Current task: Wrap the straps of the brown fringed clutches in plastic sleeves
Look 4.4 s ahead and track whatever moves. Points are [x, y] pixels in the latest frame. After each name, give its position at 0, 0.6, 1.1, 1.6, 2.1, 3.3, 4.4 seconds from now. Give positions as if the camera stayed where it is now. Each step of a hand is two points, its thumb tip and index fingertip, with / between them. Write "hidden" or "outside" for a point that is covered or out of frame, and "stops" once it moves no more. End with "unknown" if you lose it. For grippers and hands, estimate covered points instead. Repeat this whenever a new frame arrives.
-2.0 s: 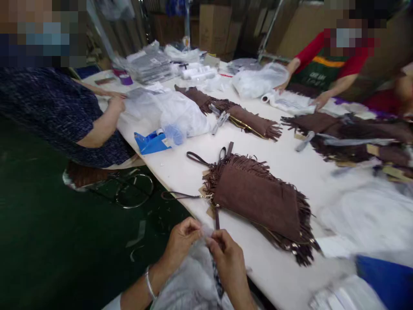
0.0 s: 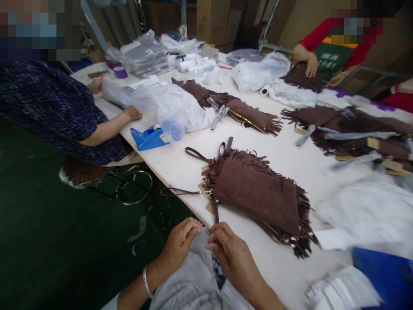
small clear plastic sleeve: [205, 234] [200, 231] [203, 230] [205, 228] [207, 228] [212, 214] [215, 214]
left hand: [199, 229]/[204, 235] [193, 226]/[197, 230] [197, 226]/[200, 230] [201, 224]/[202, 230] [204, 219]/[206, 227] [213, 214]/[213, 208] [218, 207]/[215, 206]
right hand: [213, 243]/[211, 248] [212, 216]/[217, 219] [210, 213]/[214, 218] [210, 212]/[214, 219] [216, 225]/[214, 216] [223, 211]/[219, 210] [223, 211]/[222, 205]

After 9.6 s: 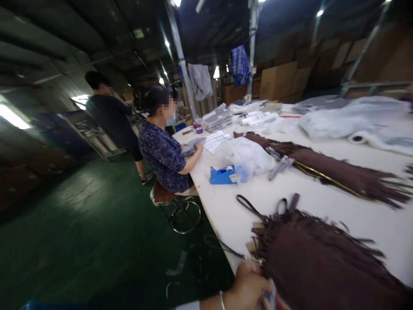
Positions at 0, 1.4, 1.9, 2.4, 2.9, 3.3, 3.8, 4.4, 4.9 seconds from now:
left hand: [271, 285]/[263, 276] [271, 286]/[266, 270] [273, 287]/[268, 285] [269, 283]/[266, 284] [271, 287]/[266, 280] [271, 287]/[266, 279] [275, 286]/[268, 274] [273, 289]/[270, 292] [269, 286]/[270, 290]

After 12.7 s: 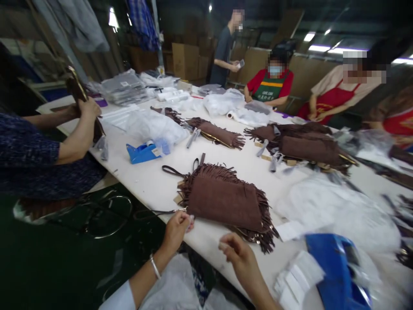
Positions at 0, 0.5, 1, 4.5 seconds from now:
small clear plastic sleeve: [190, 222] [188, 224] [185, 231] [196, 235]
brown clutch strap: hidden hidden [186, 229] [196, 234]
right hand: [225, 245]/[224, 249] [195, 218]/[191, 220] [197, 218]/[195, 214] [195, 230]/[198, 226]

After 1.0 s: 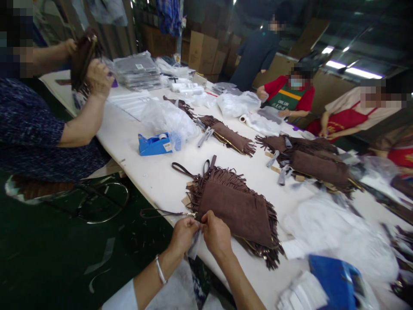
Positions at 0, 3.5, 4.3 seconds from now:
small clear plastic sleeve: [195, 239] [207, 246] [214, 245]
brown clutch strap: [196, 237] [207, 245] [214, 245]
left hand: [201, 223]/[200, 228] [206, 231]/[204, 233] [207, 228]/[209, 234]
right hand: [208, 226]/[205, 221] [209, 242]/[209, 235] [215, 245]/[209, 244]

